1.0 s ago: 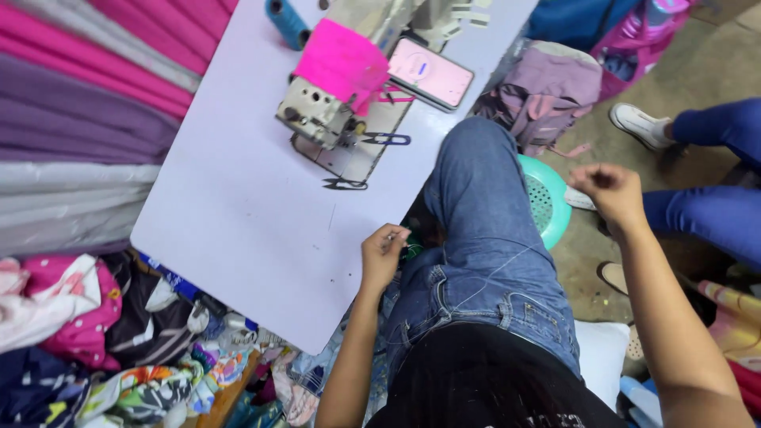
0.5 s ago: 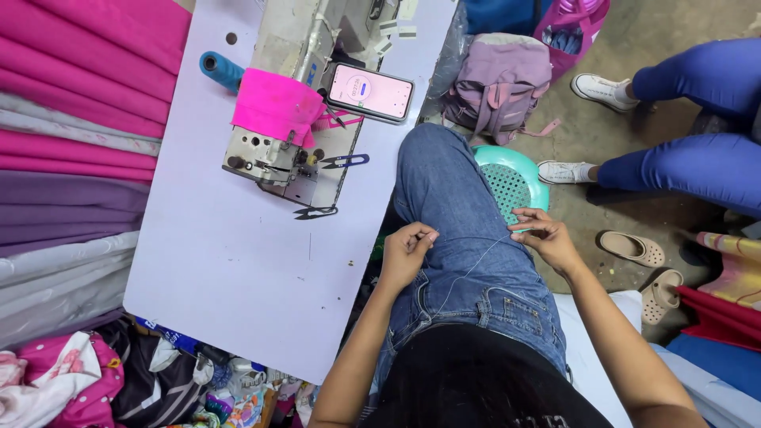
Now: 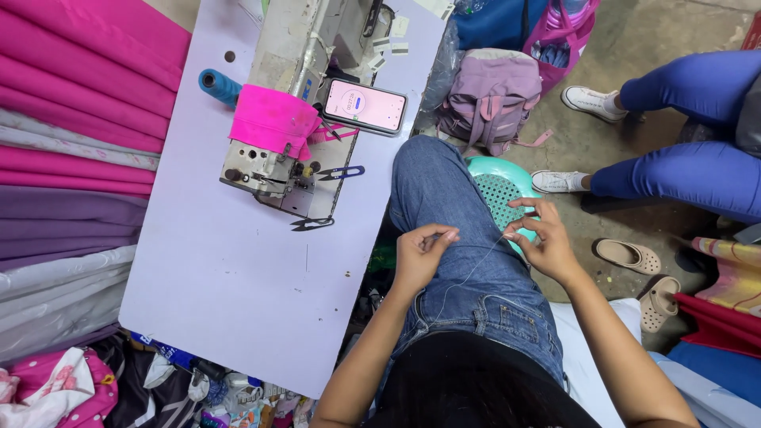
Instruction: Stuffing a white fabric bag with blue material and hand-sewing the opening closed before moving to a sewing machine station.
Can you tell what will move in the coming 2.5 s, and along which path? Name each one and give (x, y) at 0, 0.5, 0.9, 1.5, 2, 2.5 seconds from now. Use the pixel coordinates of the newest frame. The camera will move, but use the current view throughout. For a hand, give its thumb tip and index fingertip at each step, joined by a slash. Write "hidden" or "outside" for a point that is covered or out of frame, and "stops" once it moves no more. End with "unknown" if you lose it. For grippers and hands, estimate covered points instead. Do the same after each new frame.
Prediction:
thin light blue thread: (476, 267) (447, 294) (449, 285) (441, 299) (439, 298) (418, 293)
left hand: (454, 234)/(458, 230) (463, 234)/(469, 229) (457, 240)/(463, 243) (454, 266)/(457, 270) (442, 265)/(443, 248) (436, 246)/(436, 249)
right hand: (504, 234)/(505, 232) (470, 228)/(476, 231) (466, 234)/(469, 232) (459, 264)/(457, 260) (440, 257)/(440, 255) (441, 238)/(439, 242)

